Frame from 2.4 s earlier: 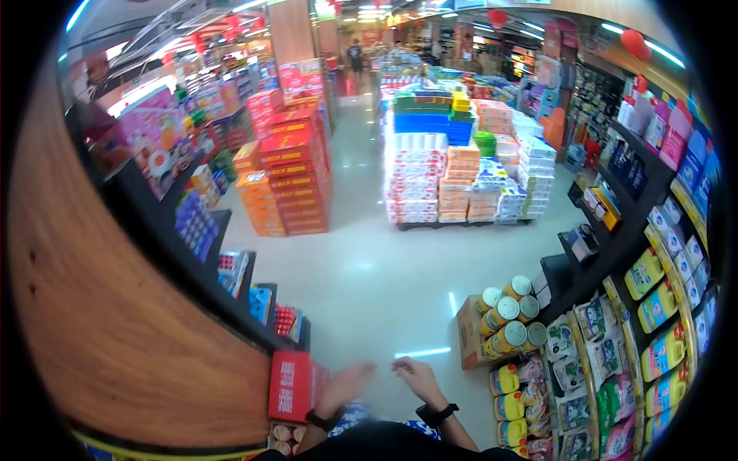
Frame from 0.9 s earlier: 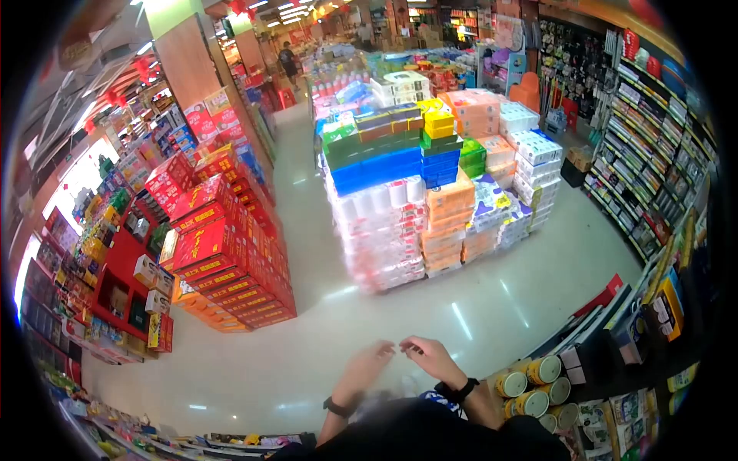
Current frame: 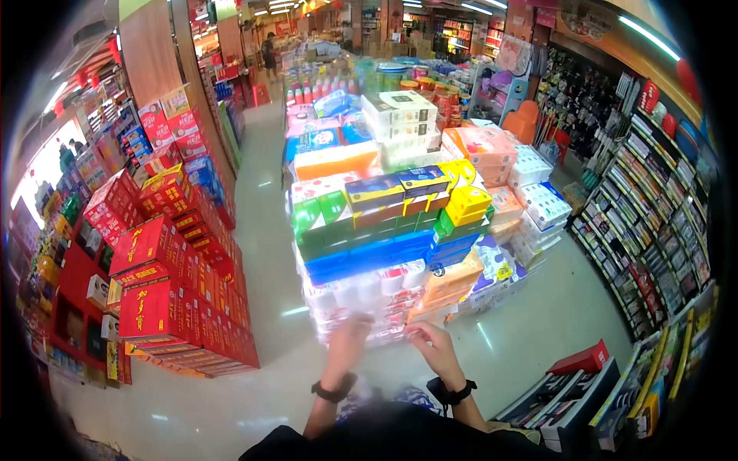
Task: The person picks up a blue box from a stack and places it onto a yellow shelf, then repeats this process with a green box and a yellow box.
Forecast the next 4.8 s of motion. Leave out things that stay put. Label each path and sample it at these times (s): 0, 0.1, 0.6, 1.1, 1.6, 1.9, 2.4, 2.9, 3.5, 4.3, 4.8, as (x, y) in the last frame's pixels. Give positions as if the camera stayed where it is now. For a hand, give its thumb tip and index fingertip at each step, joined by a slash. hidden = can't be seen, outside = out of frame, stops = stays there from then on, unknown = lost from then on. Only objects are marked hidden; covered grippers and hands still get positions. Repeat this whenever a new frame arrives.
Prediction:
dark blue box: (375, 191) (375, 191) (375, 191) (375, 191) (362, 199) (341, 243) (301, 416) outside hidden hidden hidden
left hand: (367, 329)/(370, 321) (365, 312)/(367, 303) (356, 234)/(353, 222) (373, 211)/(364, 200) (367, 225)/(354, 213) (346, 266)/(326, 259) (322, 452)/(298, 453) outside unknown
right hand: (413, 339)/(407, 329) (415, 321)/(409, 311) (418, 234)/(412, 219) (416, 226)/(409, 212) (410, 227)/(401, 209) (391, 259)/(375, 225) (344, 406)/(306, 389) outside unknown

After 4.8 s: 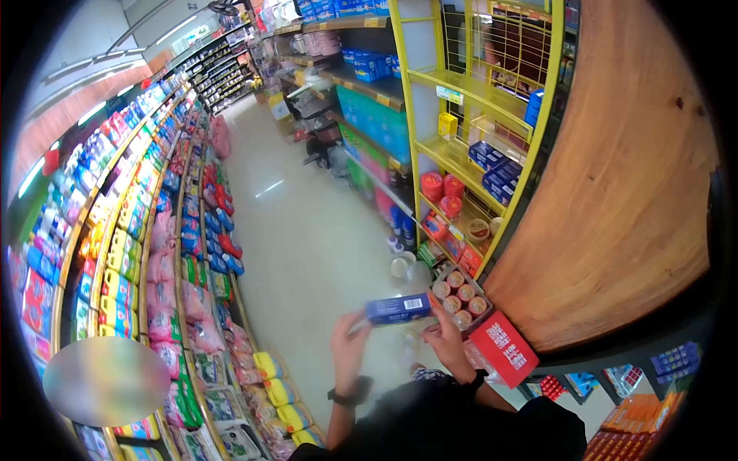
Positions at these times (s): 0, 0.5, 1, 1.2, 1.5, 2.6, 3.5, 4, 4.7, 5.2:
dark blue box: (398, 309) (419, 203) (454, 149) (463, 142) (474, 152) (481, 157) (481, 157) hidden hidden hidden
left hand: (369, 326)/(366, 311) (394, 214)/(393, 198) (435, 153)/(438, 143) (445, 145)/(449, 137) (453, 154)/(460, 149) (456, 165)/(465, 155) (453, 348)/(460, 352) outside outside unknown
right hand: (422, 334)/(428, 308) (432, 231)/(441, 218) (456, 178)/(472, 167) (461, 170)/(480, 161) (465, 169)/(489, 167) (453, 171)/(466, 166) (454, 364)/(462, 364) outside outside unknown

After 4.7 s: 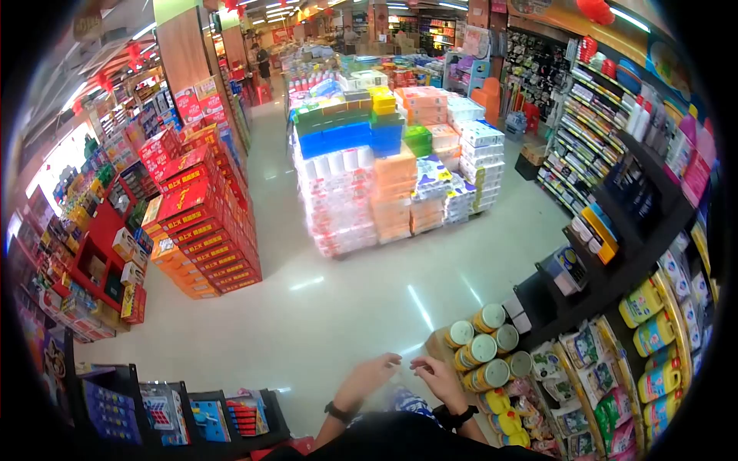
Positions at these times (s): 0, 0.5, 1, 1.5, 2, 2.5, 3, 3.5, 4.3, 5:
dark blue box: (357, 93) (357, 93) (357, 93) (357, 93) (357, 93) (355, 94) (344, 97) (313, 124) (334, 282) (313, 432)
left hand: (395, 369)/(398, 358) (363, 258)/(365, 252) (364, 191)/(366, 187) (348, 134)/(350, 132) (345, 110)/(345, 106) (351, 100)/(349, 97) (343, 102)/(332, 98) (323, 131)/(309, 129) (363, 272)/(359, 291) (342, 421)/(348, 438)
right hand: (417, 369)/(413, 363) (386, 246)/(383, 244) (378, 188)/(374, 188) (367, 135)/(366, 133) (366, 101)/(367, 94) (364, 98)/(365, 91) (358, 100)/(358, 91) (334, 120)/(323, 113) (332, 257)/(314, 269) (294, 404)/(279, 422)

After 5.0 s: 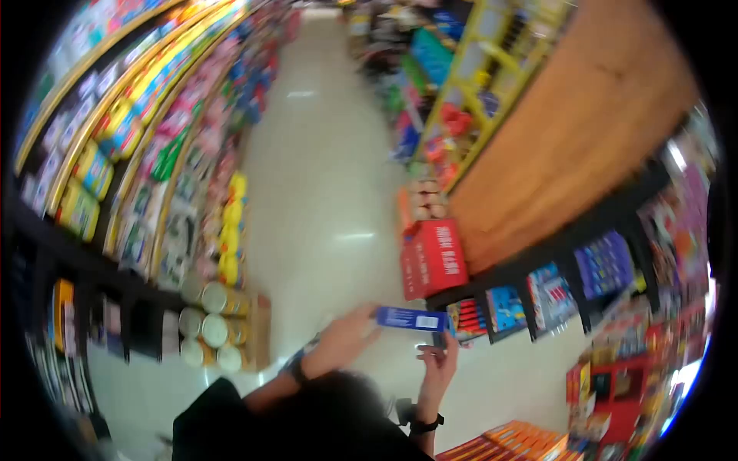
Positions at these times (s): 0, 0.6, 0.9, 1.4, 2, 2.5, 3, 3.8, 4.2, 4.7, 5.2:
dark blue box: (412, 319) (409, 165) (401, 132) (439, 85) (469, 76) (481, 78) (484, 84) (487, 85) (487, 85) hidden hidden
left hand: (378, 330)/(376, 308) (382, 174)/(381, 164) (377, 143)/(376, 133) (415, 91)/(419, 82) (449, 78)/(458, 72) (465, 80)/(474, 77) (466, 89)/(475, 90) (461, 93)/(472, 87) (455, 141)/(468, 145) (406, 215)/(407, 228) (377, 322)/(372, 335)
right hand: (425, 353)/(445, 331) (424, 195)/(437, 179) (413, 159)/(423, 148) (441, 107)/(450, 107) (463, 92)/(475, 95) (470, 93)/(486, 96) (469, 92)/(485, 93) (455, 110)/(468, 114) (433, 156)/(441, 164) (380, 213)/(382, 224) (358, 312)/(358, 325)

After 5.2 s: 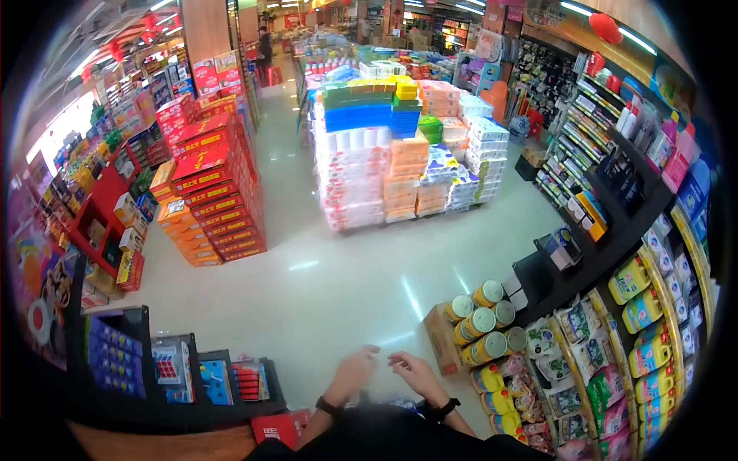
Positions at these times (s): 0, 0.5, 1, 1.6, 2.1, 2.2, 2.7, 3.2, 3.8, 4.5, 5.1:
small green box: (329, 88) (329, 88) (329, 88) (329, 88) (329, 88) (329, 88) (331, 89) (329, 91) (320, 94) (309, 153) (322, 219)
left hand: (374, 363)/(375, 352) (372, 285)/(375, 280) (370, 199)/(371, 194) (342, 148)/(342, 145) (326, 106)/(320, 98) (326, 100)/(319, 91) (338, 93)/(327, 79) (340, 93)/(330, 81) (331, 93)/(314, 85) (324, 145)/(300, 145) (323, 200)/(317, 234)
right hand: (395, 367)/(390, 357) (390, 292)/(388, 286) (381, 198)/(378, 195) (357, 149)/(355, 148) (352, 76)/(354, 72) (361, 57)/(368, 49) (378, 35)/(391, 30) (381, 35)/(390, 31) (344, 61)/(338, 57) (311, 143)/(298, 142) (317, 204)/(308, 212)

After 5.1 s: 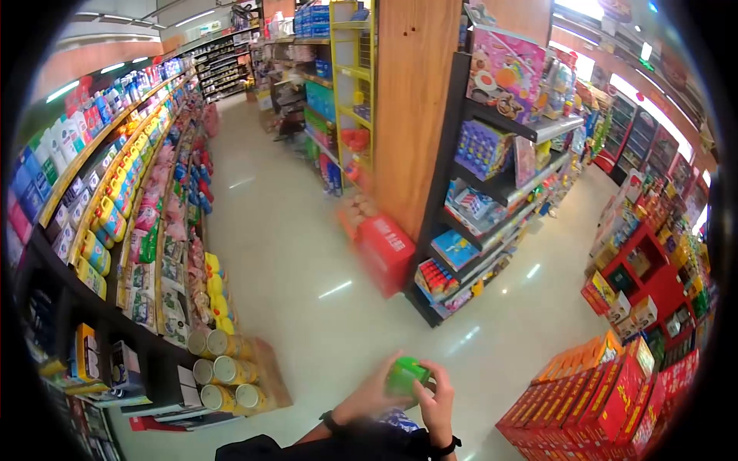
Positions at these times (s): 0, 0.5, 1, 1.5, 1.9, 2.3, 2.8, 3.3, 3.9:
small green box: (405, 377) (399, 268) (354, 213) (316, 152) (317, 130) (319, 111) (311, 109) (304, 99) (333, 63)
left hand: (413, 398)/(401, 352) (399, 282)/(385, 256) (352, 227)/(342, 212) (311, 164)/(308, 157) (312, 141)/(311, 137) (314, 118)/(314, 116) (306, 116)/(308, 114) (299, 105)/(303, 103) (324, 75)/(327, 68)
right hand: (416, 382)/(422, 365) (408, 269)/(410, 256) (360, 217)/(364, 207) (322, 154)/(325, 146) (321, 130)/(325, 125) (323, 114)/(328, 111) (313, 110)/(320, 108) (302, 102)/(311, 97) (328, 69)/(331, 61)

